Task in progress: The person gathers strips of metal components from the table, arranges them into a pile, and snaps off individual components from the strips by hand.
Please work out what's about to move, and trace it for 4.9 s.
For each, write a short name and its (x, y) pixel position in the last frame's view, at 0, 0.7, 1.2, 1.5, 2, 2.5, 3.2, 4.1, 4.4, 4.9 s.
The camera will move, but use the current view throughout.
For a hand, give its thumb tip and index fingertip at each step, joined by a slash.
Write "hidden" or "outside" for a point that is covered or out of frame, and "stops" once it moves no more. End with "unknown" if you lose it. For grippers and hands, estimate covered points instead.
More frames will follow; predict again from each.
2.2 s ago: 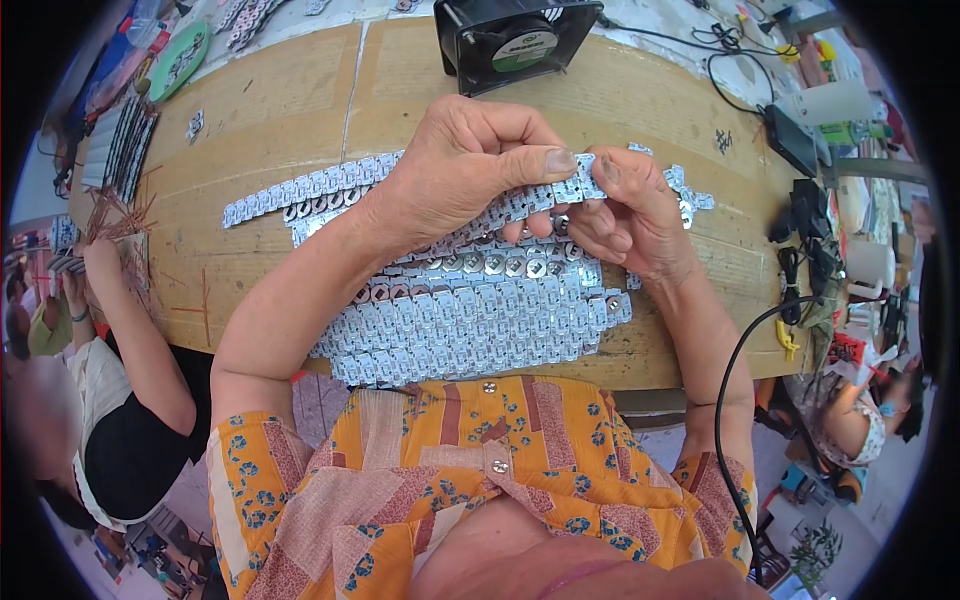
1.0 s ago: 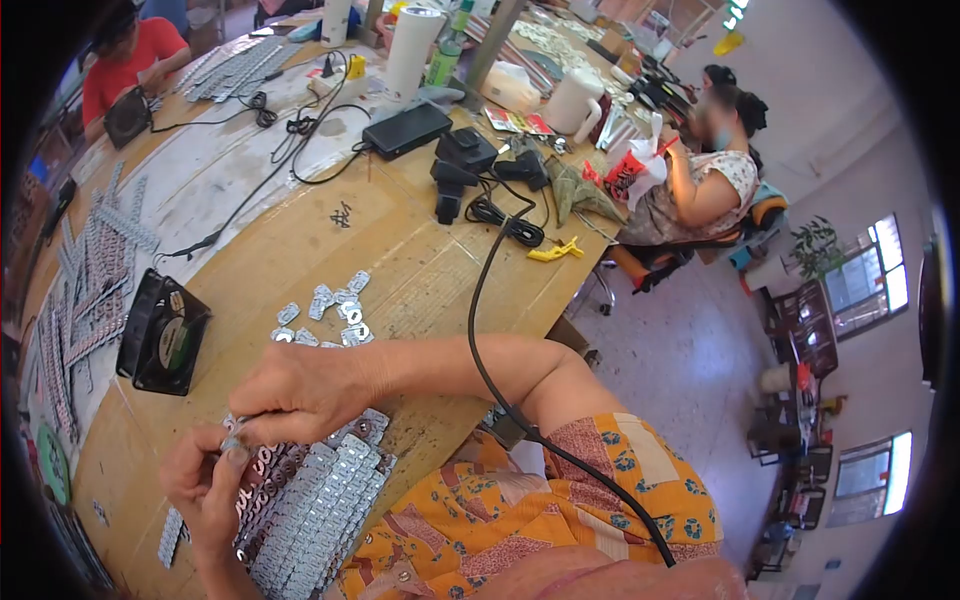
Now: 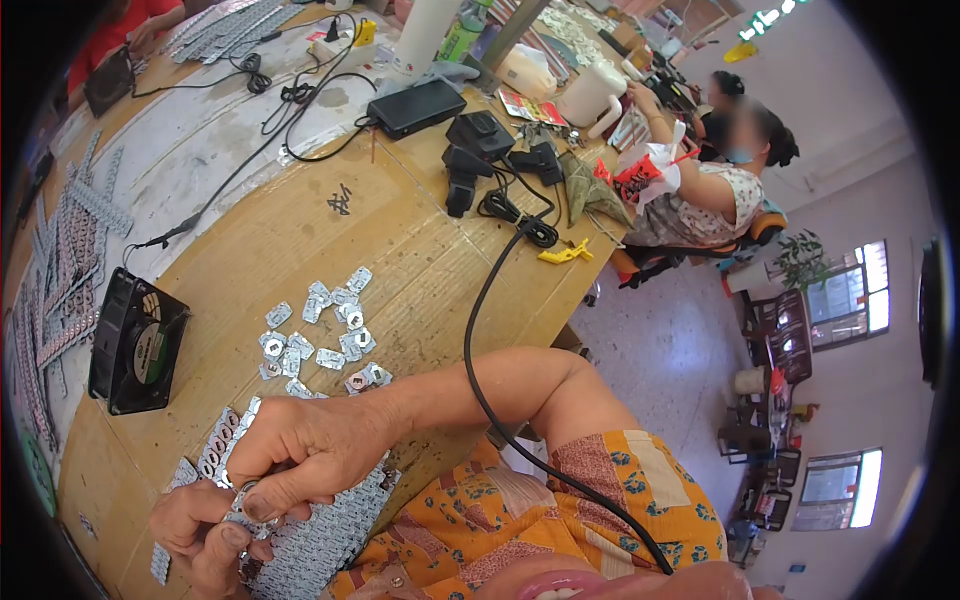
strip of silver metal components: (245, 522) hidden hidden hidden hidden (199, 506) hidden (225, 434) (239, 440) (236, 435)
left hand: (229, 525)/(229, 522) (255, 521)/(248, 525) (259, 506)/(254, 512) (260, 503)/(255, 508) (259, 501)/(255, 504) (204, 487)/(193, 472) (217, 451)/(208, 449) (222, 438)/(217, 426) (229, 454)/(234, 442) (234, 449)/(236, 438)
right hand: (253, 517)/(290, 516) outside/(354, 572) outside/(346, 574) outside/(335, 570) (327, 596)/(332, 562) (223, 426)/(247, 447) (226, 410)/(249, 432) (271, 337)/(297, 325) (235, 428)/(264, 424) (236, 444)/(253, 425)

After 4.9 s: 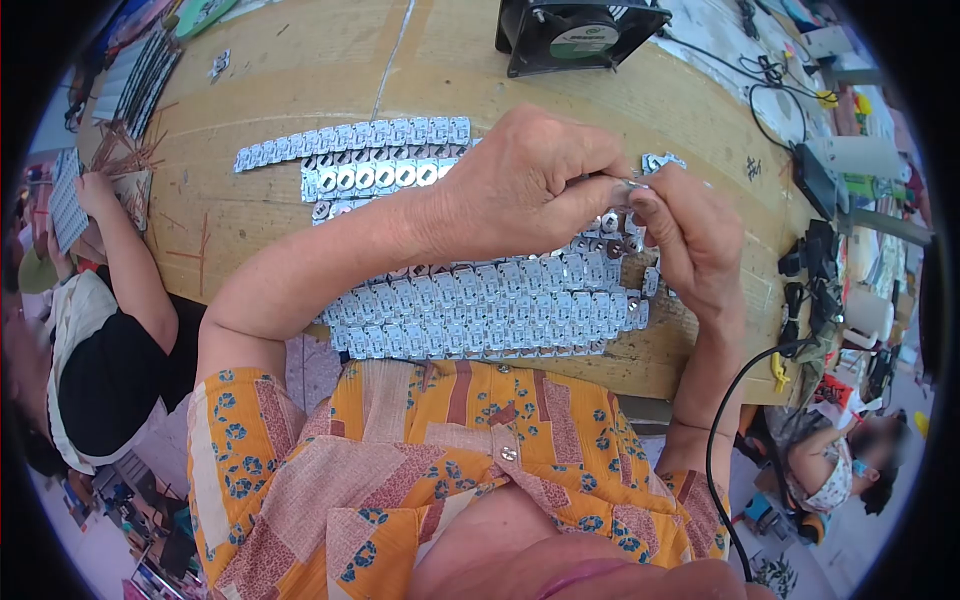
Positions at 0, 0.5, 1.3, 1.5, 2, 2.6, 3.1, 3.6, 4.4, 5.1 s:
strip of silver metal components: hidden hidden hidden hidden (584, 151) (553, 143) (588, 184) (596, 192) (598, 225) hidden
small silver metal component: hidden (643, 175) (683, 198) hidden hidden hidden hidden hidden hidden hidden
small silver metal component: hidden hidden hidden hidden hidden hidden hidden hidden (673, 202) (663, 165)
left hand: (613, 190)/(616, 187) (634, 173)/(632, 151) (565, 232)/(593, 186) (568, 222)/(607, 187) (542, 176)/(631, 138) (546, 146)/(574, 120) (593, 202)/(610, 195) (595, 210)/(607, 206) (637, 219)/(643, 218) (615, 189)/(632, 179)
right hand: (629, 193)/(642, 201) (671, 159)/(641, 199) (685, 203)/(692, 232) (694, 195)/(695, 214) (646, 253)/(647, 250) (676, 217)/(672, 218) (655, 210)/(646, 222) (676, 213)/(662, 231) (693, 186)/(666, 227) (679, 162)/(659, 193)

